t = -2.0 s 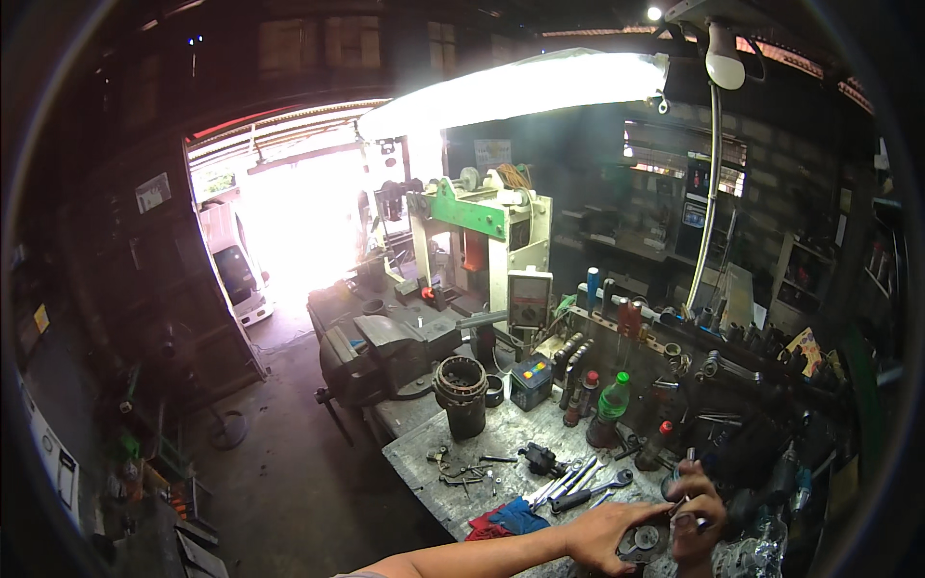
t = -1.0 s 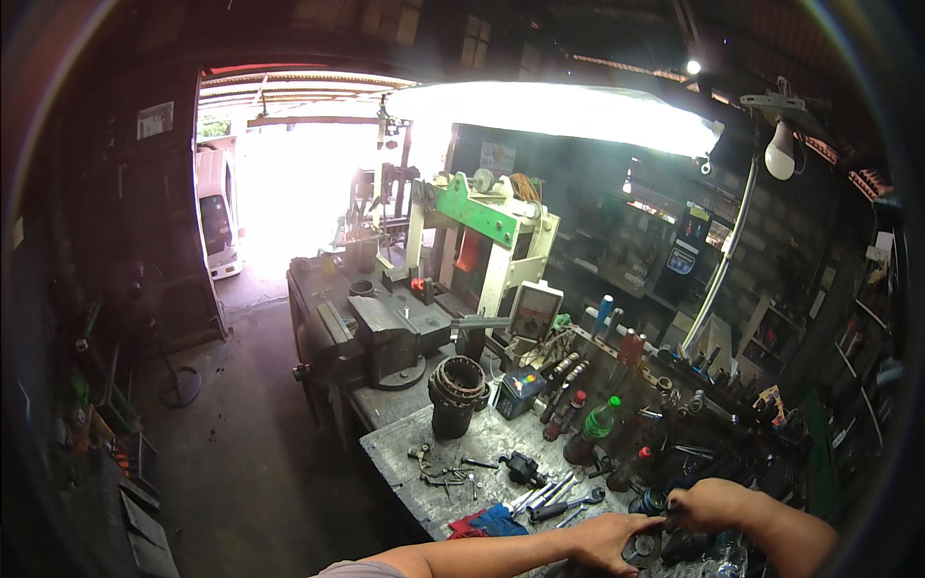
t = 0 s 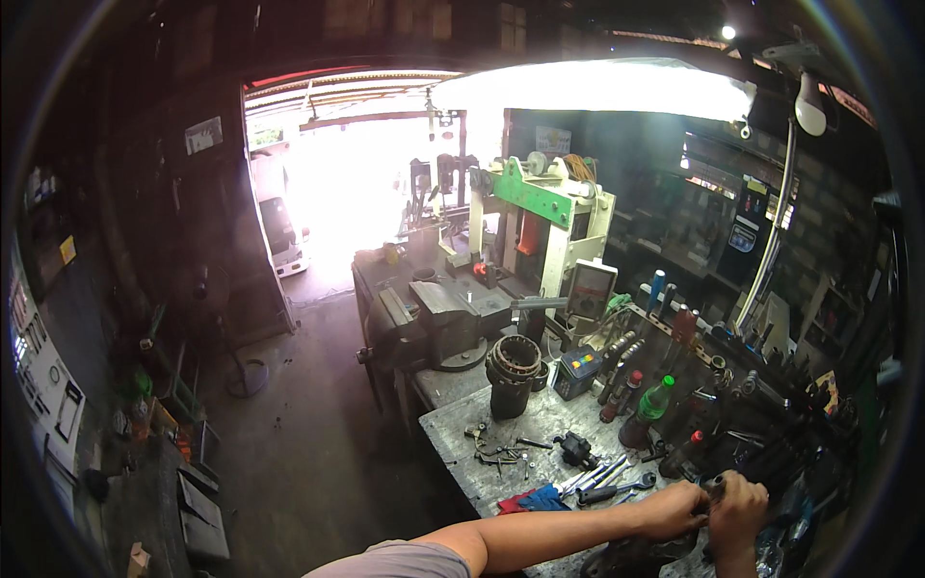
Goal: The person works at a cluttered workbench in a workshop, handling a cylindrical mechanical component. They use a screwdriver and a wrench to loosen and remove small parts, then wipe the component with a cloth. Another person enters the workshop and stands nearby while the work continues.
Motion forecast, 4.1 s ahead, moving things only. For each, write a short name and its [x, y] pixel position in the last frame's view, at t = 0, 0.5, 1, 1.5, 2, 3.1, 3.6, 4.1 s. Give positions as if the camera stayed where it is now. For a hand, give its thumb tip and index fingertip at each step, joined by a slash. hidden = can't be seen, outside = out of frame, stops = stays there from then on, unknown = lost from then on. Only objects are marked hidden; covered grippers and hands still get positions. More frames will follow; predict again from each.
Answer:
T-handle socket wrench: [715, 487] [725, 498] [730, 501] [723, 487] [732, 487] [729, 491] stops
right hand: [713, 487]/[724, 484] [694, 502]/[707, 505] [755, 496]/[741, 489] [716, 504]/[720, 503] [721, 506]/[723, 497] [739, 506]/[732, 494] [717, 511]/[726, 504] [735, 501]/[729, 494]

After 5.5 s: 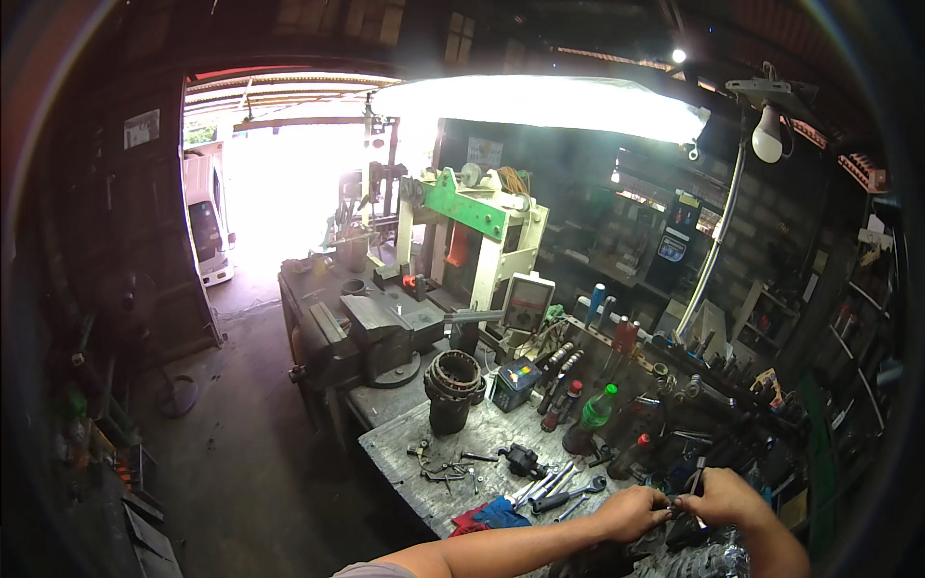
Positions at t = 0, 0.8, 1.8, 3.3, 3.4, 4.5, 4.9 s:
right hand: [680, 501]/[686, 495] [682, 476]/[677, 474] [675, 490]/[680, 482] [702, 474]/[681, 477] [695, 469]/[675, 475] [670, 491]/[675, 486] [673, 507]/[685, 491]

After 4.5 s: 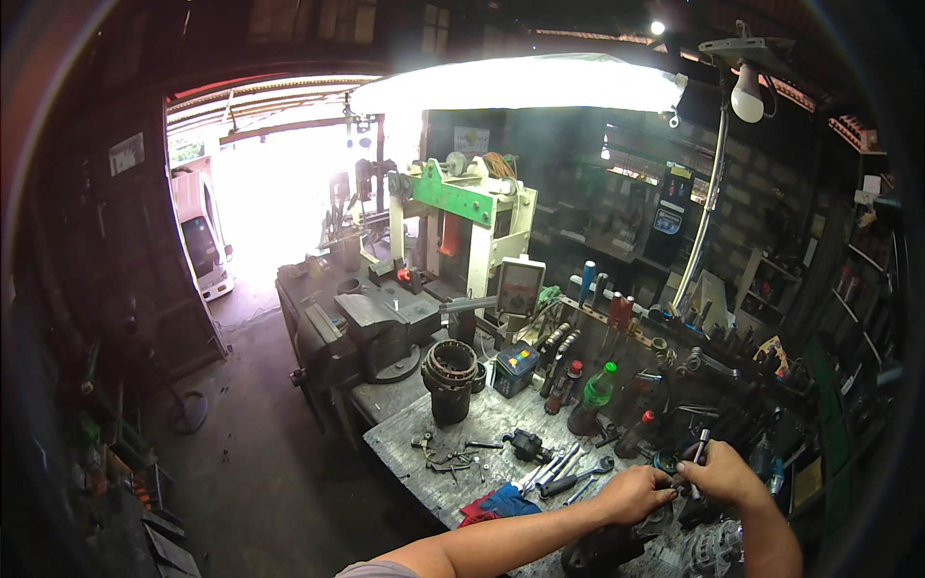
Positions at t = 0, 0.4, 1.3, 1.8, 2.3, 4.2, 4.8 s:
T-handle socket wrench: [698, 460] [701, 462] [701, 463] [692, 462] [689, 470] [690, 531] hidden
right hand: [675, 469]/[681, 463] [679, 486]/[690, 469] [688, 481]/[696, 466] [690, 476]/[698, 453] [700, 477]/[691, 466] [689, 518]/[691, 502] outside/[622, 577]

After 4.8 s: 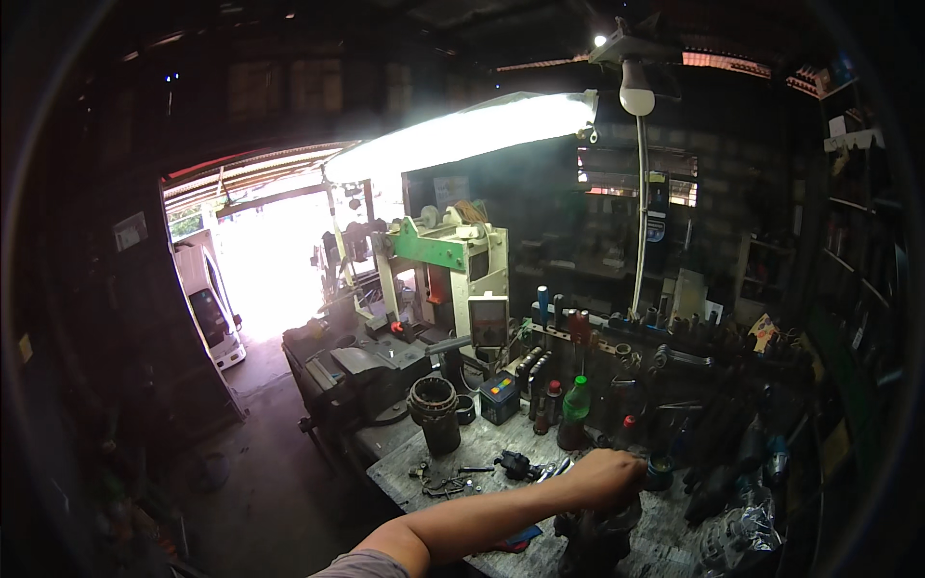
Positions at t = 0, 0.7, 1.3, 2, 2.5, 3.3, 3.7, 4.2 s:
T-handle socket wrench: hidden hidden outside outside [667, 520] [627, 503] [632, 510] [611, 517]
starter motor: [600, 533] [600, 533] [600, 533] [600, 533] [600, 533] [603, 554] [595, 555] [591, 545]
long through bolt: hidden hidden [649, 455] [591, 505] [602, 498] stops
left hand: [635, 493]/[631, 477] [639, 486]/[632, 480] [657, 433]/[657, 424] [612, 483]/[602, 479] [576, 534]/[594, 508] [615, 537]/[626, 521] [611, 533]/[613, 519] [601, 546]/[612, 512]
right hand: outside outside outside outside [672, 531]/[675, 498] [605, 534]/[614, 513] [651, 485]/[621, 494] [626, 530]/[619, 515]

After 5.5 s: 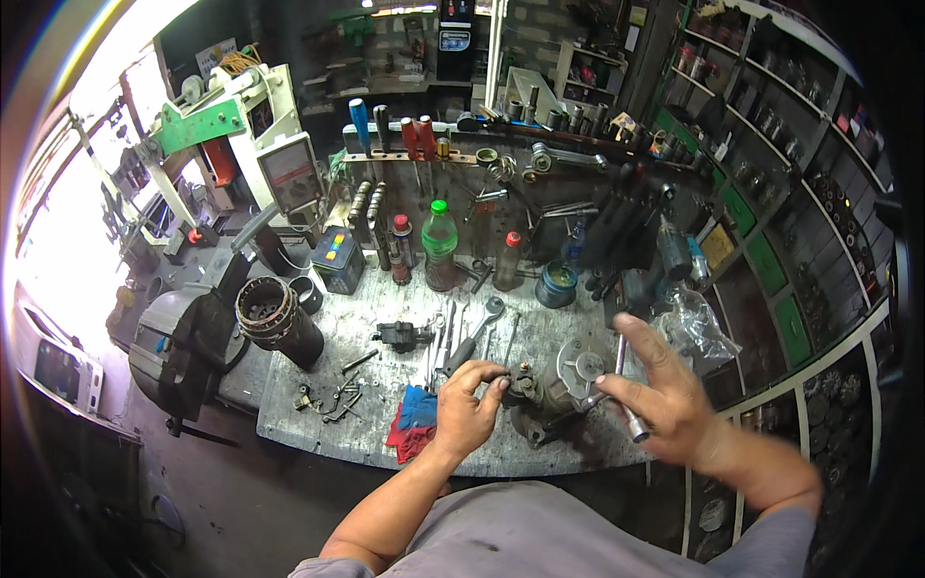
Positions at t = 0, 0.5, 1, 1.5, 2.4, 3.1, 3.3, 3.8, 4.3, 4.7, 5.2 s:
T-handle socket wrench: [623, 383] [610, 381] [618, 386] [602, 378] [554, 392] [550, 397] [537, 390] [594, 382] [613, 386] [622, 381] [608, 366]
starter motor: [558, 393] [555, 402] [565, 400] [585, 424] [551, 396] [551, 396] [551, 396] [551, 396] [546, 394] [561, 386] [559, 388]
left hand: [505, 380]/[503, 371] [504, 380]/[501, 371] [484, 394]/[478, 375] [577, 405]/[583, 379] [570, 397]/[573, 390] [581, 408]/[575, 391] [565, 399]/[555, 387] [522, 421]/[475, 348] [536, 410]/[513, 357] stops
right hand: [605, 414]/[603, 388] [596, 356]/[570, 358] [610, 396]/[600, 379] [607, 358]/[579, 347] [620, 385]/[636, 347] [575, 434]/[580, 413] [575, 432]/[580, 412] [631, 421]/[639, 345] [592, 386]/[582, 374] [609, 420]/[600, 383] [597, 397]/[584, 371]

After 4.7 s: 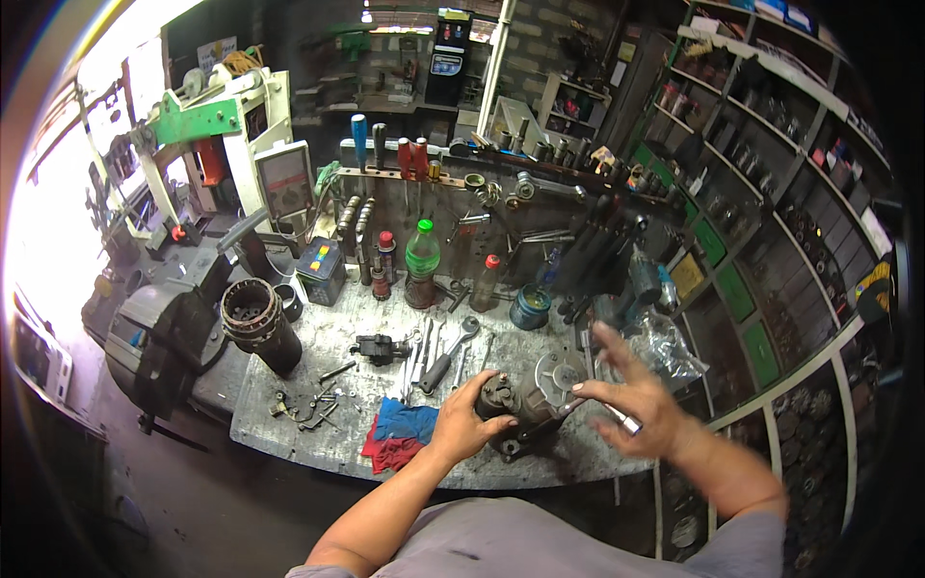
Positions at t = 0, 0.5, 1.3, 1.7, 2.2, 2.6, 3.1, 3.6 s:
T-handle socket wrench: [597, 387] [582, 378] [639, 382] [599, 371] [575, 422] [563, 425] [562, 432] [567, 439]
left hand: [516, 421]/[495, 371] [515, 421]/[493, 373] [556, 410]/[556, 392] [560, 411]/[552, 393] [557, 411]/[544, 393] [549, 416]/[553, 385] [560, 413]/[558, 394] [505, 240]/[501, 240]
right hand: [585, 424]/[577, 390] [573, 404]/[560, 381] [626, 321]/[591, 354] [587, 375]/[580, 378] [561, 424]/[564, 420] [552, 430]/[558, 422] [549, 446]/[561, 424] [556, 456]/[566, 433]

